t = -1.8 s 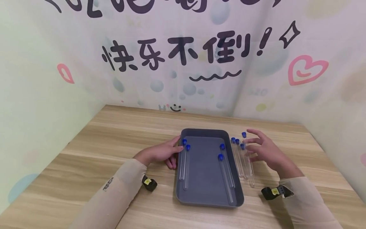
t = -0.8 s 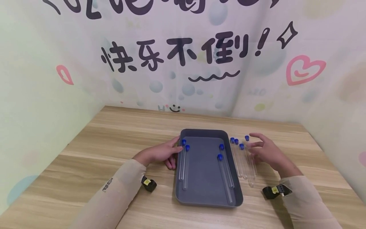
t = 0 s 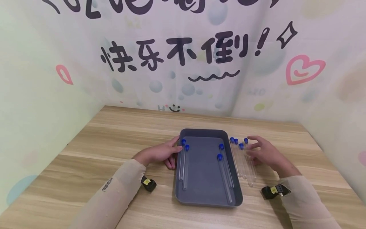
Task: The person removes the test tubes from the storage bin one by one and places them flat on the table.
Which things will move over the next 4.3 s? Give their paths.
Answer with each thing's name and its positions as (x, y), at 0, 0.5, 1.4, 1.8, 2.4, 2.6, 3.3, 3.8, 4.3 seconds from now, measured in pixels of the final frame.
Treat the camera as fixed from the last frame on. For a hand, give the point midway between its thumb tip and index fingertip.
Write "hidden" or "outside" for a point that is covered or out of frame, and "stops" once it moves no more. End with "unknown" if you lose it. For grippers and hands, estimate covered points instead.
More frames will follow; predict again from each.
right hand: (246, 145) (247, 145) (248, 140) (247, 137) (242, 134) (239, 134) (220, 132) (203, 134) (191, 138)

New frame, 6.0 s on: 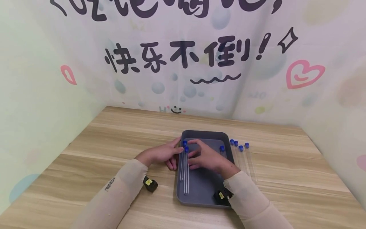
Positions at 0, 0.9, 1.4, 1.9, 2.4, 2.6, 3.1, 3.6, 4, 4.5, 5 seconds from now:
clear test tube with blue cap: (186, 170) (186, 174) (187, 174) (187, 174) (189, 172) (189, 170) (190, 168) (191, 162) (196, 156) (203, 151) (215, 149)
right hand: (187, 151) (185, 152) (184, 152) (184, 152) (186, 151) (188, 150) (189, 147) (190, 144) (194, 138) (202, 132) (213, 131)

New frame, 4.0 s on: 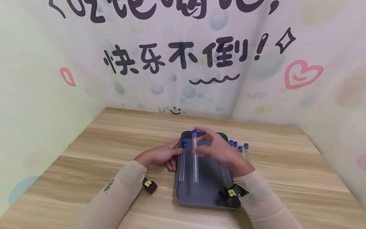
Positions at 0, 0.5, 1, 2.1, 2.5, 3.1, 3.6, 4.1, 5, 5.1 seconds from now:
clear test tube with blue cap: (195, 156) (202, 151) (213, 150) (245, 153) (253, 156) (257, 162) (256, 164) stops
right hand: (193, 138) (201, 132) (212, 131) (243, 136) (249, 140) (254, 147) (252, 149) stops

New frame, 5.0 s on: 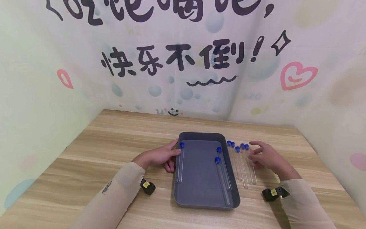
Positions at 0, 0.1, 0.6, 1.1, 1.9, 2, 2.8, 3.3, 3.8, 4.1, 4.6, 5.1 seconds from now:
clear test tube with blue cap: (180, 164) (180, 164) (180, 164) (180, 164) (180, 164) (180, 164) (180, 164) (180, 164) (180, 165) (180, 167) (179, 172) (179, 174)
right hand: (248, 149) (248, 149) (245, 142) (227, 133) (191, 134) (189, 135) (185, 147) (183, 148) (182, 151) (182, 152) (181, 155) (179, 157)

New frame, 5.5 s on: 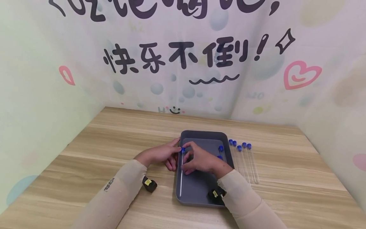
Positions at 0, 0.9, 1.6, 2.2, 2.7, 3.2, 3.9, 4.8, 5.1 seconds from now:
clear test tube with blue cap: (181, 173) (186, 168) (195, 155) (218, 145) (238, 150) (251, 153) (258, 157) (258, 162) (258, 162)
right hand: (182, 157) (185, 150) (194, 135) (216, 127) (236, 132) (249, 136) (256, 141) (254, 148) (253, 149)

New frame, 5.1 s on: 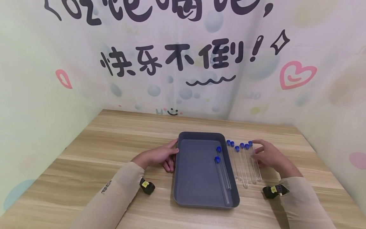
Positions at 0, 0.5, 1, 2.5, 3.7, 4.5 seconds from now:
clear test tube with blue cap: (222, 182) (222, 182) (222, 182) (222, 182) (218, 182) (214, 183)
right hand: (251, 149) (251, 147) (245, 139) (203, 141) (207, 145) (203, 159)

